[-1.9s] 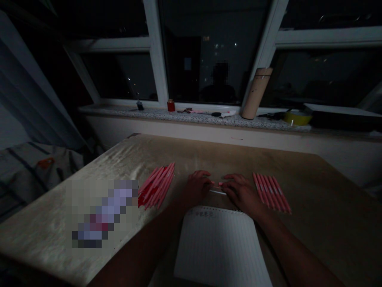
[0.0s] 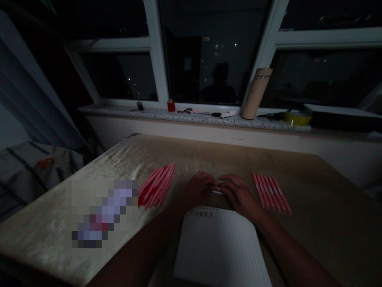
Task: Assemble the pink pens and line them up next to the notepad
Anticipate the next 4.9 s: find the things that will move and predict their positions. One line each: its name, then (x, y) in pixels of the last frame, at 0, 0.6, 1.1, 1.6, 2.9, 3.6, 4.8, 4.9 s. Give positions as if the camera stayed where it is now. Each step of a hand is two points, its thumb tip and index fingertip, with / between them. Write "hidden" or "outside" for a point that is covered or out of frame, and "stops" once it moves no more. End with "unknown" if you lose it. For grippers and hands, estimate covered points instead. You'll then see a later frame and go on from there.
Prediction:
left hand: (217, 188)/(217, 187) (218, 191)/(218, 189) (217, 191)/(217, 189) (217, 190)/(215, 187) (213, 185)/(212, 184) (213, 185)/(216, 183) (213, 180)/(212, 178) (212, 180)/(211, 177)
right hand: (225, 189)/(220, 189) (225, 189)/(220, 190) (224, 190)/(220, 190) (224, 189)/(220, 188) (226, 188)/(222, 186) (226, 188)/(221, 186) (223, 189)/(219, 184) (224, 189)/(220, 181)

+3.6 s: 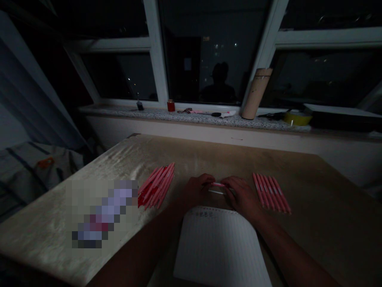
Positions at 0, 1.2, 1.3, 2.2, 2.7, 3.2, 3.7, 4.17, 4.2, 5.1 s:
pink pen barrel: (220, 185) (219, 184) (219, 184) (227, 179) (228, 179) (229, 180) (227, 184) (223, 186) (223, 186) (226, 187)
white pen refill: (217, 192) (217, 192) (217, 192) (218, 193) (218, 194) (218, 184) (214, 178) (216, 182) stops
left hand: (213, 185)/(216, 183) (212, 180)/(212, 178) (212, 180)/(211, 177) (214, 192)/(213, 192) (214, 190)/(212, 191) (212, 184)/(210, 184) (211, 180)/(206, 180) (216, 184)/(214, 182) stops
right hand: (226, 188)/(221, 185) (223, 189)/(219, 184) (224, 189)/(219, 181) (228, 184)/(228, 174) (229, 182)/(228, 174) (230, 182)/(226, 175) (229, 185)/(223, 180) (226, 189)/(215, 181) stops

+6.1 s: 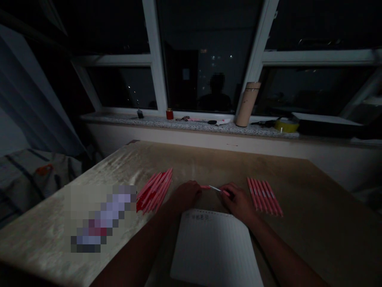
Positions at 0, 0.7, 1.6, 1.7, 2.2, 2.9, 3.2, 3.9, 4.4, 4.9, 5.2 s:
left hand: (201, 194)/(200, 196) (208, 187)/(205, 190) (209, 191)/(209, 190) (209, 191)/(209, 190) (208, 192)/(209, 190) (201, 187)/(199, 187) (200, 185)/(199, 184) (204, 188)/(203, 186) (209, 191)/(208, 190) stops
right hand: (223, 192)/(220, 193) (223, 194)/(221, 196) (222, 196)/(218, 197) (221, 196)/(217, 196) (221, 195)/(217, 196) (223, 192)/(220, 192) (224, 192)/(220, 193) (222, 194)/(217, 194) (220, 196)/(214, 193) stops

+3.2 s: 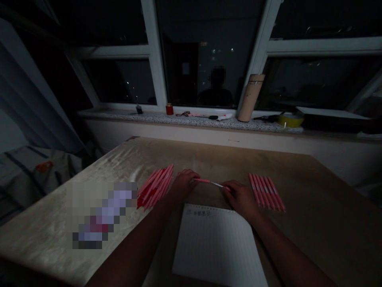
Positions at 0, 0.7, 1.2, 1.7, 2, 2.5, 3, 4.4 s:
pink pen grip section: (202, 180) (206, 183) (210, 187) stops
left hand: (201, 181)/(200, 180) (204, 184)/(204, 182) (210, 188)/(209, 187) (212, 189)/(210, 188) (211, 189)/(210, 189) (209, 190)/(209, 189) stops
right hand: (225, 188)/(221, 189) (223, 191)/(218, 190) (221, 193)/(215, 190) stops

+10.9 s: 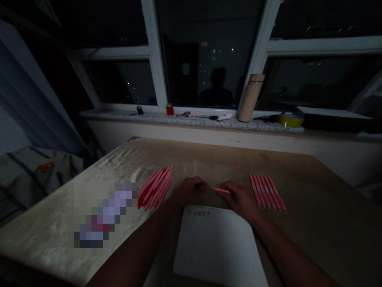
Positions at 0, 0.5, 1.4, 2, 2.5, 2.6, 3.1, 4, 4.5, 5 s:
pink pen barrel: (226, 192) (225, 193) (227, 193) (229, 180) (230, 179) (230, 178) (234, 179) (241, 187) (242, 194) (238, 196)
pink pen grip section: (215, 189) (210, 189) (211, 190) (209, 180) (209, 181) (209, 181) (212, 182) (217, 189) (224, 204) (222, 205)
black pen cap: hidden hidden (199, 189) (195, 181) (195, 181) (195, 182) (197, 182) (201, 187) (202, 199) (202, 200)
left hand: (208, 188)/(207, 190) (207, 191)/(207, 190) (208, 192)/(208, 191) (207, 184)/(206, 180) (209, 186)/(207, 183) (209, 187)/(207, 183) (210, 188)/(207, 184) (210, 193)/(210, 190) (208, 210)/(208, 207) (208, 211)/(207, 208)
right hand: (221, 193)/(220, 192) (221, 194)/(218, 194) (221, 194)/(219, 194) (242, 174)/(235, 177) (239, 175)/(228, 176) (239, 176)/(228, 176) (243, 174)/(231, 177) (230, 186)/(227, 187) (216, 202)/(225, 204) (216, 203)/(225, 206)

